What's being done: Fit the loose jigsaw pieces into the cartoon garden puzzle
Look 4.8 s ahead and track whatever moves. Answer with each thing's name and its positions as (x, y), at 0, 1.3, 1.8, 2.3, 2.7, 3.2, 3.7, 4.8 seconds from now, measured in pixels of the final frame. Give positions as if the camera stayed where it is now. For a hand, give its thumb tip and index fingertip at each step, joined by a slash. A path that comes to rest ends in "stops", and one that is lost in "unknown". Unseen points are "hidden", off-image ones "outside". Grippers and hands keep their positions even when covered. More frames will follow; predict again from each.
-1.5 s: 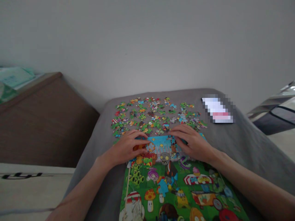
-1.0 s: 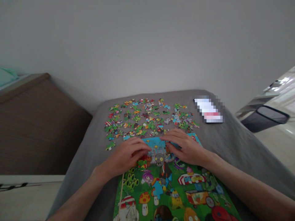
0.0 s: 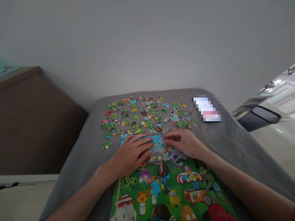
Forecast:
left hand: (151, 153)/(156, 145) (151, 155)/(157, 148) (151, 155)/(157, 147) (151, 155)/(157, 147) (151, 155)/(157, 147) (151, 155)/(157, 147) (151, 154)/(156, 145) (139, 142)/(143, 135)
right hand: (165, 142)/(161, 141) (167, 151)/(163, 148) (173, 144)/(168, 140) (175, 142)/(168, 142) (175, 143)/(169, 142) (172, 151)/(165, 146) (172, 151)/(173, 145) (173, 149)/(173, 144)

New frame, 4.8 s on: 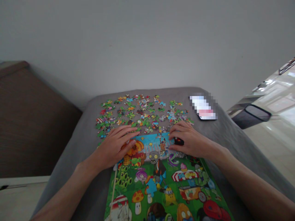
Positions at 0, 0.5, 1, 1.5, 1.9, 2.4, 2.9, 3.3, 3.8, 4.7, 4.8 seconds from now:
left hand: (134, 142)/(139, 134) (134, 142)/(140, 134) (135, 142)/(140, 134) (135, 142)/(140, 135) (135, 142)/(140, 135) (135, 143)/(141, 135) (135, 143)/(140, 135) (134, 141)/(139, 134) (120, 126)/(122, 121) (131, 134)/(134, 123) (130, 136)/(135, 122)
right hand: (169, 148)/(170, 143) (169, 146)/(169, 141) (167, 148)/(168, 143) (168, 152)/(169, 146) (168, 151)/(168, 146) (168, 150)/(169, 145) (169, 150)/(170, 145) (168, 149)/(168, 144) (173, 130)/(168, 127) stops

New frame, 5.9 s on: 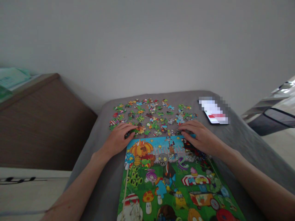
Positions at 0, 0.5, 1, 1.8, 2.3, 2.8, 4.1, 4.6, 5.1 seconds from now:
blue and red jigsaw piece: (164, 127) (164, 126) (186, 123) (184, 126) hidden hidden hidden hidden hidden
right hand: (183, 132)/(178, 131) (168, 128)/(163, 122) (186, 124)/(183, 126) (184, 140)/(184, 131) (187, 139)/(183, 133) (185, 147)/(180, 136) (187, 145)/(182, 131) (187, 146)/(181, 132) (187, 146)/(180, 126)

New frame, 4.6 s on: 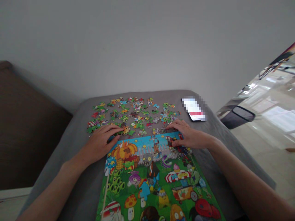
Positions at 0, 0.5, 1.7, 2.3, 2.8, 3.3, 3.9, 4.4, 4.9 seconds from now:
left hand: (121, 136)/(124, 130) (121, 136)/(124, 130) (120, 136)/(123, 130) (120, 136)/(123, 130) (121, 136)/(123, 130) (120, 136)/(124, 130) (104, 116)/(106, 112) (113, 122)/(110, 110) (109, 116)/(108, 110)
right hand: (171, 144)/(166, 131) (171, 144)/(164, 125) (171, 127)/(168, 119) (169, 126)/(165, 119) (171, 127)/(165, 121) (170, 126)/(166, 121) stops

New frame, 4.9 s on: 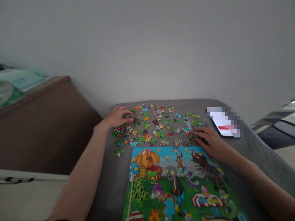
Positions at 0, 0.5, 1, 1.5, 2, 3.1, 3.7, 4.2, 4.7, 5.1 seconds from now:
left hand: (132, 121)/(132, 115) (133, 122)/(137, 117) (140, 119)/(141, 112) (142, 117)/(142, 114) (145, 113)/(146, 107) (112, 118)/(114, 113) (121, 114)/(121, 111) (118, 113)/(121, 112) (119, 115)/(124, 115) (121, 114)/(124, 114)

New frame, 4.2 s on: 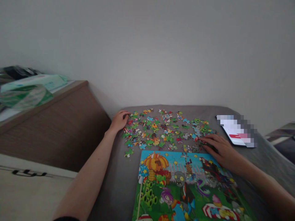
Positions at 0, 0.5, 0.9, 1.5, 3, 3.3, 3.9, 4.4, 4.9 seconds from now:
left hand: (128, 115)/(131, 114) (130, 117)/(134, 117) (131, 117)/(134, 117) (135, 120)/(135, 119) (133, 119)/(132, 116) (150, 109)/(149, 106) (172, 123)/(167, 114) (159, 117)/(154, 111) (157, 111)/(158, 109)

